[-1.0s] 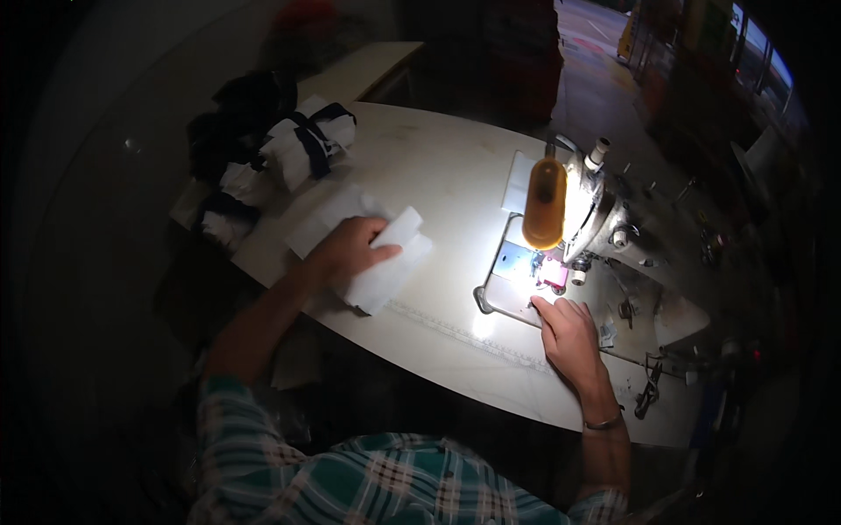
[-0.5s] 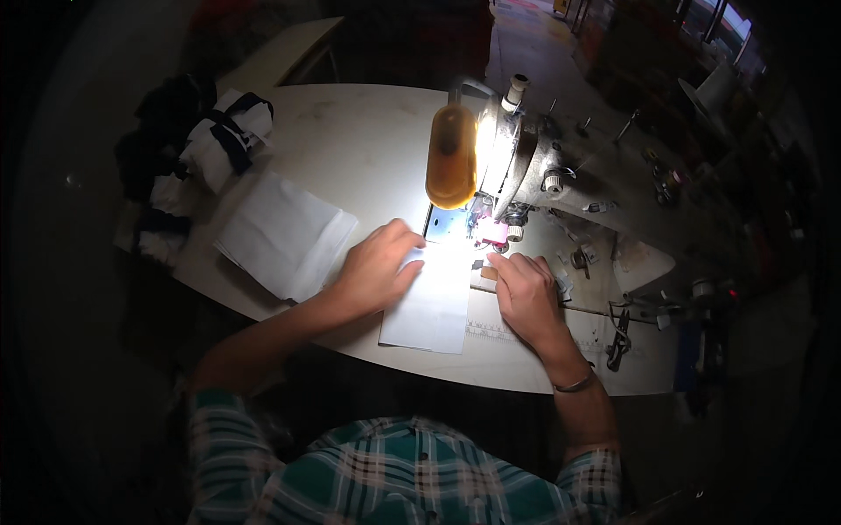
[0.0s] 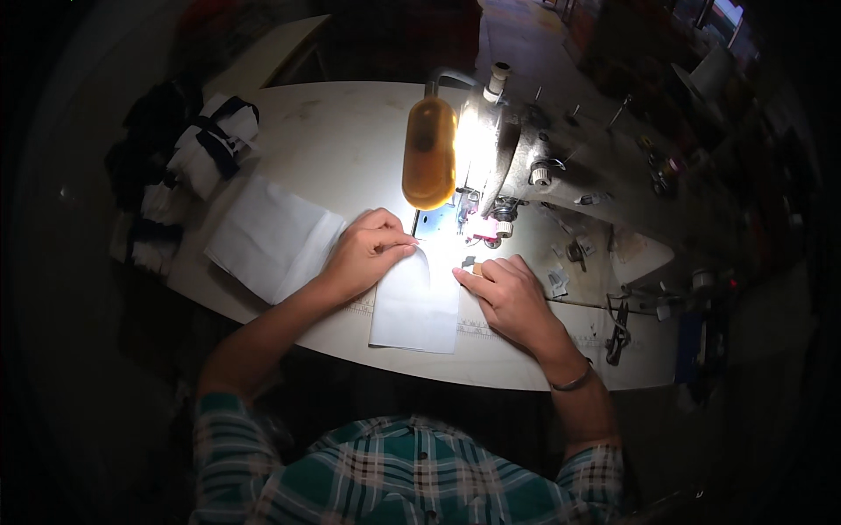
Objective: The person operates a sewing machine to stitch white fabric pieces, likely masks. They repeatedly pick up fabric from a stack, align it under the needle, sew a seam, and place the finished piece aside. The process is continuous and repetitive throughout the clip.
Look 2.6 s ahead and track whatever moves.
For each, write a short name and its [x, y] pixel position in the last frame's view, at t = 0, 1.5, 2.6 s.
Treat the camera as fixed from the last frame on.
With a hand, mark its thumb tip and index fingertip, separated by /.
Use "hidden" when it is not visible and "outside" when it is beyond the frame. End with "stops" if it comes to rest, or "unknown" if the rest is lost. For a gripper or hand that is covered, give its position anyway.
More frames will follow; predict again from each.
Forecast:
white fabric piece: [418, 297] [430, 281] [432, 252]
left hand: [408, 251]/[411, 242] [435, 277]/[452, 256] [438, 309]/[446, 299]
right hand: [476, 287]/[455, 274] [483, 273]/[463, 256] [485, 271]/[467, 252]

